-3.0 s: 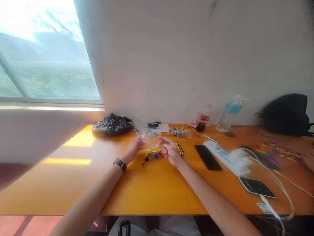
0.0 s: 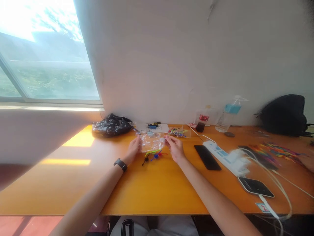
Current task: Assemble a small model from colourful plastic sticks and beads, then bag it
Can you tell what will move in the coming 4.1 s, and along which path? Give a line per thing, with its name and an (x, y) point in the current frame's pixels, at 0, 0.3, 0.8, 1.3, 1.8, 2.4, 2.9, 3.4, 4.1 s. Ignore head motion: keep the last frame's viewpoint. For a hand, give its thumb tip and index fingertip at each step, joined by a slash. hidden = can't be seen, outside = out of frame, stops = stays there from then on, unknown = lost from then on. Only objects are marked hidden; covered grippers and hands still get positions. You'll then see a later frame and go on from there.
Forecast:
clear plastic bag: (153, 142) (152, 145) (153, 150) (154, 151) (153, 151) (150, 151) (151, 149) (147, 150) (143, 144)
right hand: (167, 136)/(165, 137) (163, 140)/(161, 139) (158, 144)/(156, 143) (158, 144)/(157, 144) (158, 145)/(157, 145) (153, 152)/(151, 149) (155, 147)/(153, 146) (155, 147)/(156, 153) (155, 148)/(154, 150)

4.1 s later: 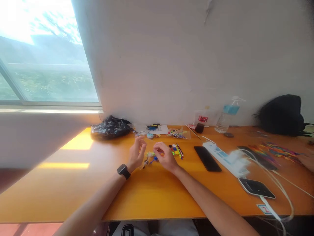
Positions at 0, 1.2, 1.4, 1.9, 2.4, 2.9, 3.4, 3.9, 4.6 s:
clear plastic bag: (142, 146) (142, 140) (141, 139) (143, 142) (145, 145) (146, 146) (147, 146) (150, 150) (149, 149)
green stick with bead: hidden (153, 156) (153, 153) (154, 154) (155, 151) (159, 151) (158, 155) (155, 160) (158, 156)
left hand: (146, 144)/(146, 139) (144, 143)/(144, 137) (142, 142)/(144, 136) (144, 142)/(146, 138) (147, 143)/(149, 142) (148, 144)/(150, 143) (148, 145)/(150, 144) (152, 149)/(152, 149) (152, 148)/(152, 147)
right hand: (155, 149)/(154, 151) (156, 154)/(152, 156) (156, 152)/(152, 152) (155, 150)/(152, 150) (157, 146)/(157, 145) (163, 143)/(163, 142) (160, 146)/(159, 146) (154, 153)/(152, 153) (158, 148)/(157, 148)

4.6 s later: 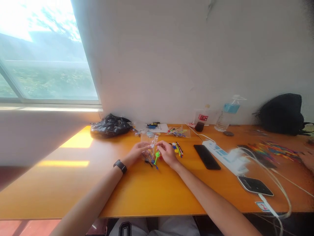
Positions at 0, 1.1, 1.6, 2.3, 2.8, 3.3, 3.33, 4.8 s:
clear plastic bag: (149, 147) (152, 149) (150, 149) (151, 153) (151, 154) (149, 158) (149, 159) (148, 148)
green stick with bead: (158, 155) (157, 161) (162, 141) (159, 140) (160, 140) (156, 150) (156, 150) (148, 149)
left hand: (151, 147)/(152, 146) (154, 150)/(154, 150) (153, 148)/(153, 148) (154, 153)/(155, 150) (154, 153)/(155, 150) (154, 151)/(156, 149) (154, 151)/(155, 149) (145, 140)/(145, 143)
right hand: (158, 146)/(156, 146) (154, 152)/(152, 153) (167, 137)/(165, 136) (164, 141)/(160, 142) (165, 143)/(159, 143) (160, 146)/(155, 144) (160, 146)/(155, 144) (151, 159)/(156, 163)

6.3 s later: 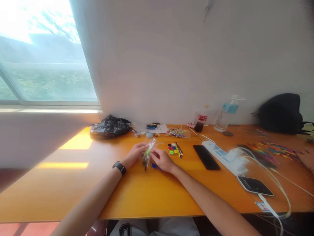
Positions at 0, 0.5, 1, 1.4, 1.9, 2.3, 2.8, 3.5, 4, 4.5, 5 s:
red stick with bead: hidden hidden hidden hidden hidden (161, 160) (161, 139) (152, 151) hidden hidden hidden
blue stick with bead: (154, 166) (154, 166) (154, 166) (154, 166) (154, 166) (154, 166) (154, 166) (154, 166) (154, 166) (162, 144) (158, 144)
right hand: (150, 154)/(150, 156) (150, 156)/(149, 160) (150, 159)/(147, 159) (149, 160)/(148, 160) (150, 160)/(148, 160) (154, 151)/(153, 151) (167, 136)/(166, 137) (158, 143)/(157, 143) (151, 162)/(151, 162) (163, 139)/(164, 137) (162, 138)/(164, 140)

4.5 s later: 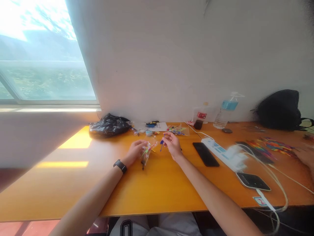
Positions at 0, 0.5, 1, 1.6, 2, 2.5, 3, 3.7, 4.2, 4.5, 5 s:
clear plastic bag: (147, 152) (148, 154) (147, 154) (146, 152) (142, 146) (145, 153) (146, 156) (147, 157) stops
green stick with bead: (146, 151) (148, 153) (147, 154) (147, 151) (142, 148) (145, 153) (147, 156) (147, 157) stops
blue stick with bead: (162, 142) (157, 142) (149, 150) (144, 152) (140, 146) (143, 150) (145, 150) (144, 159) stops
black stick with bead: (143, 163) (143, 163) (143, 163) (143, 163) (142, 165) (155, 143) (157, 148) (161, 143) (154, 148) (154, 151) (155, 154)
left hand: (148, 143)/(147, 145) (150, 144)/(150, 146) (150, 144)/(150, 145) (149, 144)/(148, 142) (140, 137)/(140, 140) (147, 142)/(145, 145) (150, 144)/(147, 147) (150, 145)/(148, 147) (152, 147)/(149, 149) stops
right hand: (163, 137)/(164, 134) (162, 136)/(163, 138) (155, 144)/(156, 145) (157, 143)/(156, 143) (146, 165)/(141, 165) (156, 146)/(153, 143) (164, 144)/(159, 145) (165, 139)/(167, 145) (157, 145)/(158, 150) (157, 144)/(156, 147) (155, 147)/(152, 146)

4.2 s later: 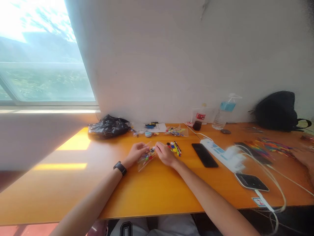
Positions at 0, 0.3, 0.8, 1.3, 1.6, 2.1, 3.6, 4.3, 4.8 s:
clear plastic bag: (146, 159) (146, 159) (145, 160) (144, 158) (141, 156) (137, 154) (144, 156) stops
green stick with bead: (147, 159) (147, 159) (147, 160) (146, 160) (142, 158) (138, 156) (145, 157) stops
red stick with bead: (150, 157) (150, 158) (150, 159) (149, 158) (146, 156) (141, 155) (148, 155) (150, 155) (149, 158)
blue stick with bead: (143, 159) (143, 160) (143, 161) (142, 160) hidden hidden (143, 156) (144, 155) (148, 155)
black stick with bead: (154, 149) (153, 153) (154, 156) (154, 155) (150, 152) (145, 150) (152, 151) (153, 150) (153, 155)
left hand: (151, 148)/(148, 150) (151, 148)/(149, 151) (151, 148)/(149, 151) (150, 148)/(148, 151) (145, 145)/(144, 148) (138, 142)/(139, 146) (146, 144)/(145, 145) stops
right hand: (156, 146)/(157, 151) (156, 145)/(155, 149) (155, 149)/(151, 147) (158, 153)/(154, 153) (155, 152)/(150, 151) (154, 152)/(152, 144) (154, 144)/(153, 145) (157, 142)/(153, 144) (154, 145)/(150, 148)

